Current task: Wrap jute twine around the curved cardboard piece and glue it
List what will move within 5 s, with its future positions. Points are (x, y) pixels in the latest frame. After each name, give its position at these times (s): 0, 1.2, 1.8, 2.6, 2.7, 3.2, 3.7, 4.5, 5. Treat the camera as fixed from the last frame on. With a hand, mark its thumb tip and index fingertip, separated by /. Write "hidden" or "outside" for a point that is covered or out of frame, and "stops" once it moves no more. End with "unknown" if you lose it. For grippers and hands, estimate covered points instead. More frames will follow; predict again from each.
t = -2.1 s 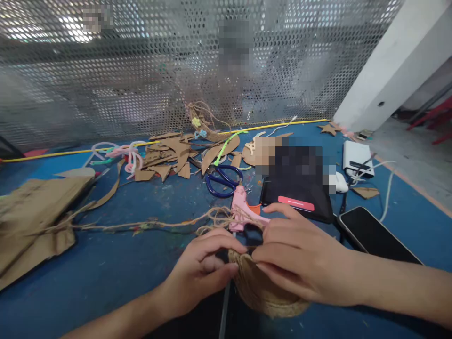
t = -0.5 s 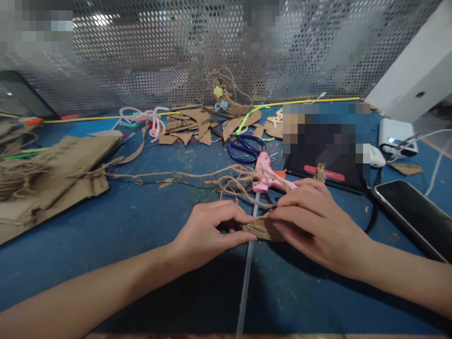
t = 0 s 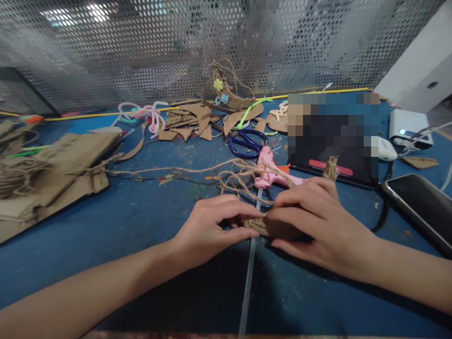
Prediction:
twine-wrapped cardboard crescent: (281, 227) (292, 215) (286, 212) (284, 206) (277, 210) (279, 214) (276, 213) (278, 212) (274, 213)
black pouch with red label: (333, 151) (333, 151) (329, 141) (330, 111) stops
left hand: (258, 233)/(261, 218) (251, 228)/(251, 219) (245, 225)/(246, 218) (249, 214)/(249, 207) (254, 215)/(253, 206) (254, 215)/(255, 207) (252, 216)/(255, 208) (253, 216)/(259, 215) (255, 219)/(264, 221)
right hand: (275, 233)/(272, 223) (318, 186)/(326, 184) (334, 168)/(341, 176) (291, 174)/(277, 160) (275, 212)/(254, 188) (284, 199)/(274, 203) (284, 210)/(273, 216) (288, 207)/(279, 212) (286, 214)/(280, 224)

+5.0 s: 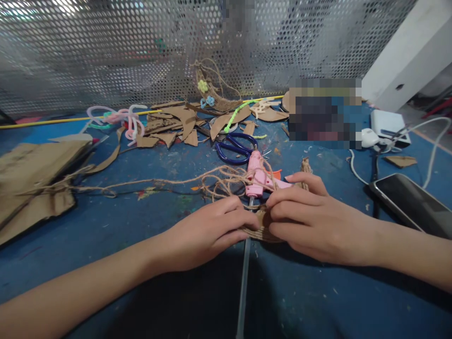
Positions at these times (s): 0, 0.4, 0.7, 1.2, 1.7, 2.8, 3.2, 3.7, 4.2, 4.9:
twine-wrapped cardboard crescent: (268, 226) (270, 227) (268, 227) (274, 226) (280, 220) (279, 226) (263, 214) (143, 136) (232, 125) (233, 80)
pink hot glue gun: (259, 176) (259, 176) (259, 176) (259, 176) (259, 176) (259, 176) (259, 176) (264, 178) (305, 176) (419, 171)
jute twine strand: (226, 181) (227, 181) (227, 181) (229, 180) (244, 179) (237, 173) (214, 172) (212, 176) (191, 162) (245, 118)
left hand: (248, 234)/(258, 235) (248, 234)/(257, 236) (247, 234)/(263, 236) (243, 232)/(258, 237) (239, 231)/(252, 238) (235, 235)/(252, 206) (216, 234)/(224, 208) (150, 170)/(147, 164) (228, 158)/(221, 149) (238, 100)/(231, 98)
right hand: (281, 227)/(275, 237) (286, 226)/(277, 235) (285, 231)/(276, 242) (291, 214)/(285, 223) (300, 183)/(311, 184) (275, 163)/(270, 163) (215, 123)/(203, 107) (290, 194)/(279, 184) unknown

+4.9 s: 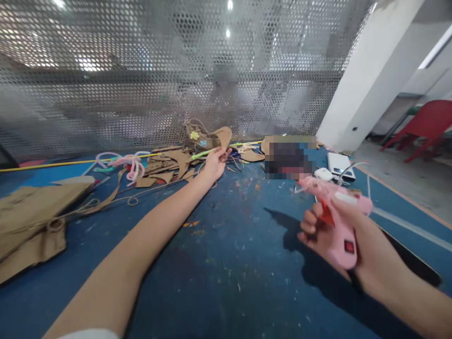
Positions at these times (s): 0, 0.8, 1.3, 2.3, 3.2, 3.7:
twine-wrapped cardboard crescent: (223, 137) (227, 174) (234, 185) stops
pink hot glue gun: (336, 207) (302, 178) (274, 231) (278, 228) (277, 219) (281, 209)
jute twine strand: (233, 162) (200, 171) (203, 182) stops
left hand: (227, 150)/(221, 149) (220, 198)/(213, 186) (222, 222)/(208, 212) (221, 220)/(208, 213) stops
right hand: (329, 201)/(322, 215) (290, 187)/(285, 194) (259, 240)/(266, 239) (266, 230)/(273, 231) (275, 219)/(271, 217) (278, 208)/(283, 212)

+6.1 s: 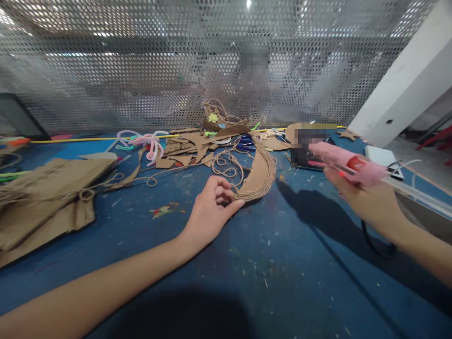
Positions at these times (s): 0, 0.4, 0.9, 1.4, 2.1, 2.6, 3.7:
twine-wrapped cardboard crescent: (261, 173) (273, 270) (262, 302) (268, 276) (242, 273) (246, 267) (245, 262)
pink hot glue gun: (346, 165) (293, 195) stops
jute twine strand: (227, 166) (226, 180) (218, 194) (256, 193) (245, 205) stops
left hand: (243, 201)/(229, 192) (224, 275)/(223, 245) (201, 301)/(204, 258) (218, 265)/(217, 247) (211, 297)/(199, 275) (220, 287)/(219, 264) (218, 283)/(231, 275)
right hand: (325, 172)/(326, 175) (313, 191)/(301, 163) (230, 246)/(231, 245) (266, 220)/(265, 222) (258, 267)/(250, 253) (264, 263)/(257, 264) (264, 272)/(252, 276)

